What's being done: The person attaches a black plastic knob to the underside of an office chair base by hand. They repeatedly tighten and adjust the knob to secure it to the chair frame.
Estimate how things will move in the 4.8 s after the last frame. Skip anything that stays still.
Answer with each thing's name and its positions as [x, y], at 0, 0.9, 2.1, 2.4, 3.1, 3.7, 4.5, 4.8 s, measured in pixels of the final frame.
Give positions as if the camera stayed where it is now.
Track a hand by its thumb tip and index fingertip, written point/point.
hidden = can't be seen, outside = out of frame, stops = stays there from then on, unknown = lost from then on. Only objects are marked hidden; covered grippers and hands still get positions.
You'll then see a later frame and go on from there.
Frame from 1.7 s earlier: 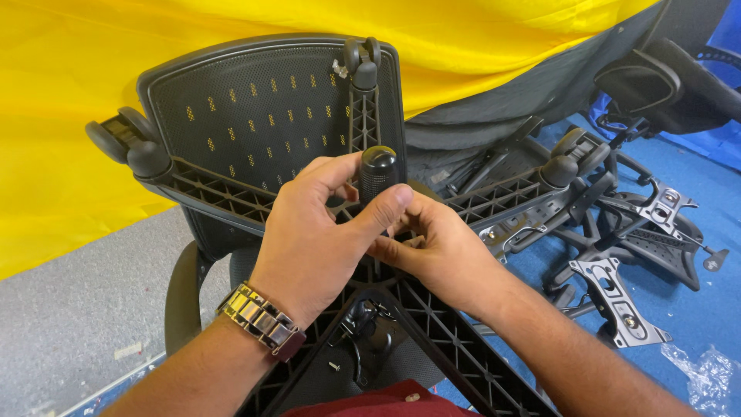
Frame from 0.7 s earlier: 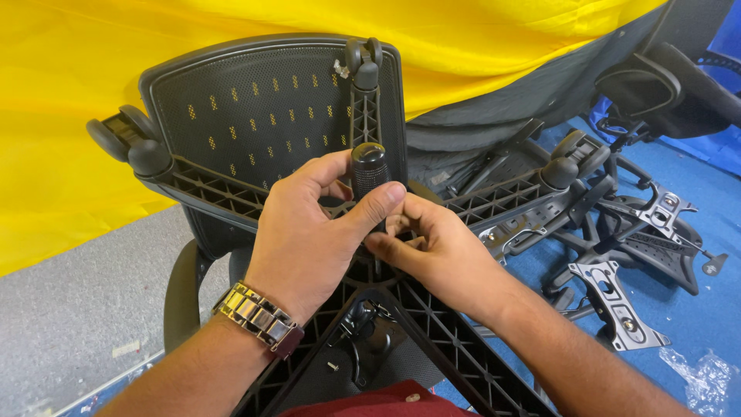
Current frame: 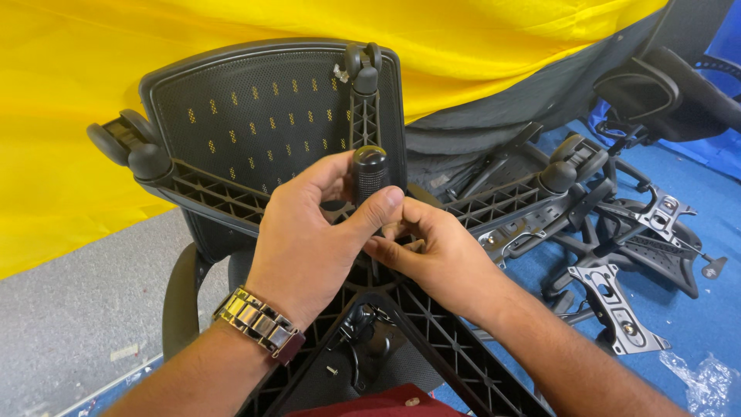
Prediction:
black ribbed screwdriver-like handle: [369, 178] [364, 178] [367, 170] [374, 177] [373, 177] [383, 174] [394, 177] [384, 173]
left hand: [396, 197]/[377, 166] [393, 199]/[375, 172] [389, 188]/[374, 149] [394, 200]/[373, 151] [393, 198]/[371, 156] [400, 193]/[376, 153] [405, 207]/[390, 163] [402, 202]/[385, 155]
right hand: [370, 246]/[384, 245] [371, 245]/[386, 237] [371, 242]/[378, 238] [372, 241]/[361, 216] [367, 246]/[374, 229] [380, 235]/[364, 197] [378, 236]/[373, 214] [382, 235]/[368, 211]

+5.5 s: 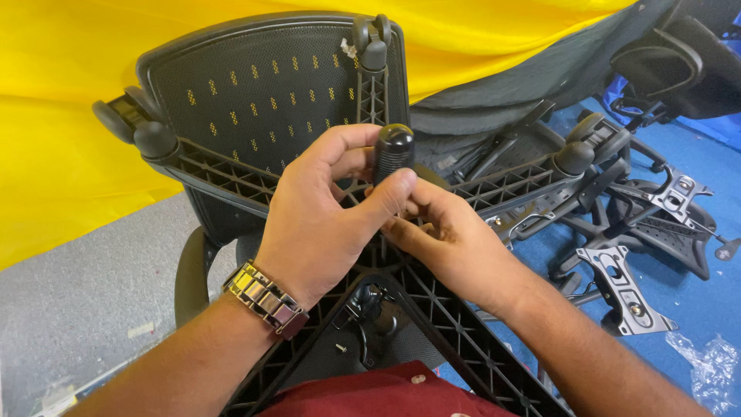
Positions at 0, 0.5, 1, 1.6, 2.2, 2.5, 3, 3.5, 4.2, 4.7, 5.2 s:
left hand: [407, 182]/[386, 138] [400, 178]/[391, 144] [405, 177]/[396, 142] [417, 183]/[402, 144] [414, 182]/[399, 136] [418, 187]/[397, 130] [416, 180]/[399, 141] [419, 186]/[397, 146] [403, 171]/[395, 136] [413, 177]/[397, 142] [402, 175]/[399, 149]
right hand: [383, 223]/[368, 201] [379, 226]/[368, 216] [383, 233]/[386, 234] [384, 236]/[388, 220] [389, 228]/[378, 224] [386, 234]/[376, 224] [383, 232]/[396, 237] [378, 237]/[384, 228] [387, 229]/[378, 229] [386, 231]/[381, 229] [386, 233]/[398, 237]

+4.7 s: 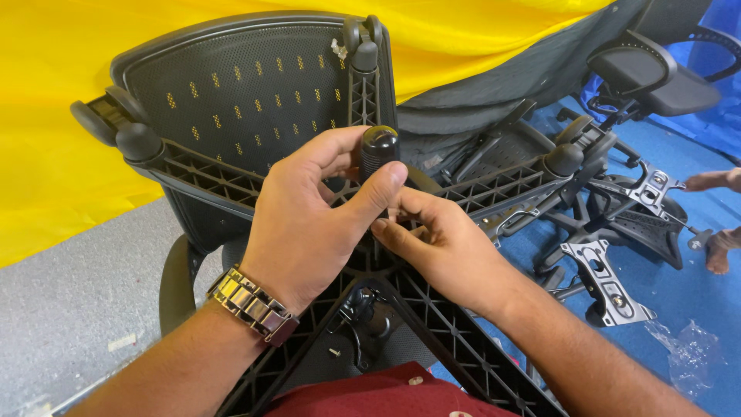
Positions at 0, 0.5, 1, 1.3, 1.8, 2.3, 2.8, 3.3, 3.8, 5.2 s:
left hand: [401, 175]/[385, 140] [390, 173]/[387, 147] [395, 170]/[380, 128] [397, 182]/[381, 152] [404, 173]/[389, 136] [393, 175]/[385, 145] [389, 175]/[386, 167] [393, 173]/[390, 151] [382, 172]/[385, 151] [379, 169]/[387, 149]
right hand: [375, 229]/[370, 227] [375, 232]/[387, 235] [374, 236]/[394, 234] [377, 231]/[384, 226] [379, 232]/[380, 225] [374, 229]/[374, 220] [370, 232]/[380, 227] [369, 226]/[363, 220] [372, 227]/[378, 229] [371, 228]/[380, 237]

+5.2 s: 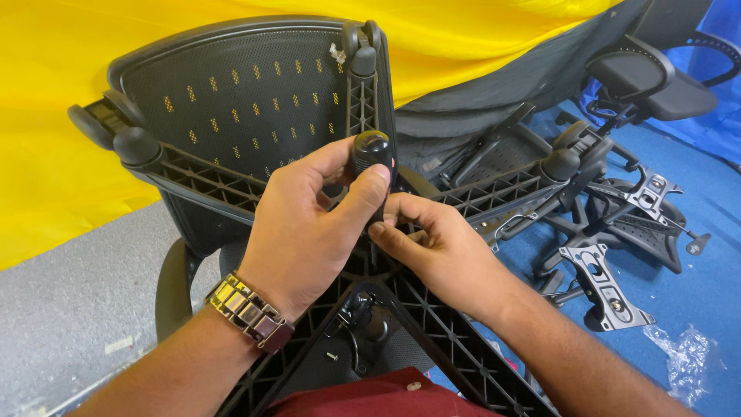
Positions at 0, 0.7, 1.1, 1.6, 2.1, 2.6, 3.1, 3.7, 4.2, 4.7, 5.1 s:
black ribbed screwdriver-like handle: [373, 162] [385, 160] [384, 160] [378, 160] [378, 159] [378, 162] [401, 164] [405, 166] [367, 168] [372, 158] [364, 172]
left hand: [382, 175]/[389, 154] [398, 181]/[389, 142] [399, 179]/[394, 157] [388, 177]/[384, 157] [392, 176]/[384, 149] [383, 180]/[386, 156] [390, 181]/[385, 149] [407, 195]/[397, 157] [400, 188]/[390, 185] [391, 174]/[389, 161] [408, 181]/[388, 148]
right hand: [373, 232]/[382, 241] [369, 232]/[394, 229] [369, 229]/[382, 223] [372, 228]/[390, 224] [375, 233]/[395, 228] [373, 233]/[379, 228] [381, 234]/[368, 199] [379, 233]/[374, 210] [373, 237]/[386, 232] [371, 228]/[379, 236] [373, 238]/[367, 238]

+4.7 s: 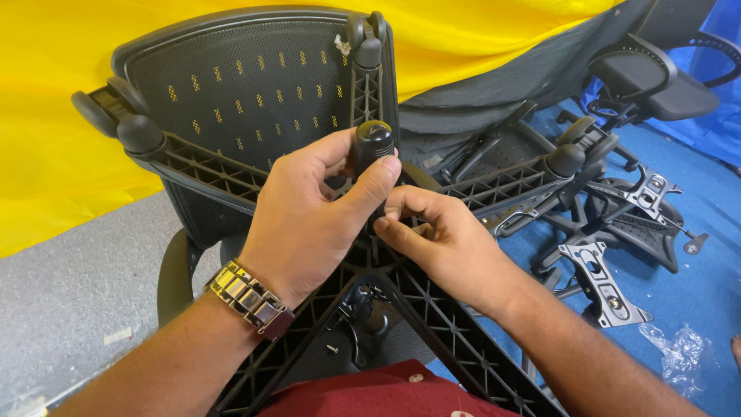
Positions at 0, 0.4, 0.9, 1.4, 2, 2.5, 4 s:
black ribbed screwdriver-like handle: [374, 154] [366, 168] [387, 166] [384, 160] [381, 167] [383, 162] [373, 164]
left hand: [394, 170]/[391, 157] [412, 176]/[391, 144] [413, 192]/[392, 154] [404, 180]/[389, 153] [411, 187]/[394, 148] [407, 179]/[389, 143] [407, 177]/[393, 165]
right hand: [373, 225]/[381, 233] [374, 235]/[368, 235] [379, 234]/[370, 222] [376, 228]/[360, 215] [373, 235]/[375, 216] [374, 231]/[369, 202] [376, 233]/[382, 228]

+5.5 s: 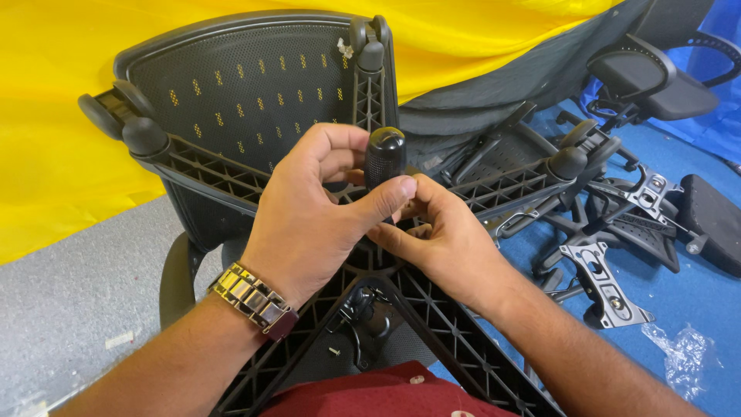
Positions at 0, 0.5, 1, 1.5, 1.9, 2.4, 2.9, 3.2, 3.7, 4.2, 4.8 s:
black ribbed screwdriver-like handle: [384, 162] [381, 158] [380, 153] [381, 156] [367, 163] [374, 155] [374, 173] [375, 157] [401, 159] [388, 159] [372, 191]
left hand: [409, 185]/[381, 144] [406, 182]/[395, 147] [397, 178]/[378, 146] [395, 177]/[383, 139] [401, 186]/[373, 141] [377, 176]/[374, 140] [417, 185]/[399, 144] [397, 171]/[364, 121] [390, 168]/[379, 153] [367, 149]/[380, 144] [438, 205]/[415, 164]
right hand: [376, 231]/[376, 203] [377, 228]/[391, 211] [385, 221]/[383, 222] [392, 212]/[384, 201] [377, 230]/[386, 225] [391, 213]/[393, 217] [371, 234]/[374, 212] [393, 213]/[377, 210] [407, 204]/[405, 213] [398, 212]/[401, 214] [366, 252]/[378, 163]

